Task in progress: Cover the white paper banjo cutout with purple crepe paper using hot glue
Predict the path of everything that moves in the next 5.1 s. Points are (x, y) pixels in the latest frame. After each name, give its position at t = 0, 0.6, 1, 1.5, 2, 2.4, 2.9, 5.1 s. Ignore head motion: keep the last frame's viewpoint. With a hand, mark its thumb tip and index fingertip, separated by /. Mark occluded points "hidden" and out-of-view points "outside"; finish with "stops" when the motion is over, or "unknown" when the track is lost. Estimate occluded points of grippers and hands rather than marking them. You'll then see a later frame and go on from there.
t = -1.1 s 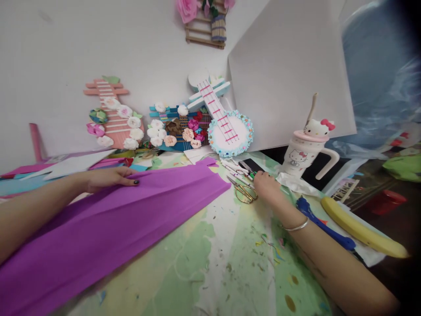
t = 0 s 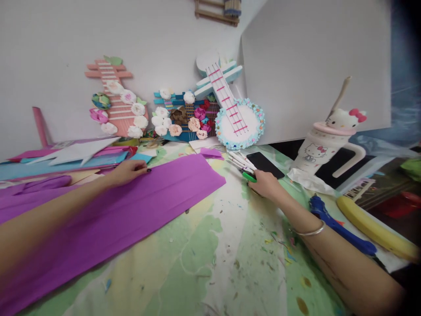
purple crepe paper sheet: (122, 213) (122, 211) (122, 199) (123, 201) (116, 207) (110, 213) (101, 216) (98, 227)
green utility knife: (251, 178) (246, 175) (246, 175) (225, 180) (224, 182) (224, 182) (224, 182) (233, 172)
left hand: (151, 171)/(143, 175) (161, 171)/(162, 170) (211, 191)/(221, 183) (213, 198)/(219, 183) (202, 208)/(209, 194) (183, 232)/(194, 208) (145, 259)/(163, 229) (90, 213)/(97, 210)
right hand: (252, 184)/(253, 180) (250, 181)/(249, 176) (244, 181)/(243, 180) (230, 187)/(226, 185) (230, 188)/(226, 185) (229, 188)/(225, 185) (229, 188)/(226, 185) (232, 178)/(231, 176)

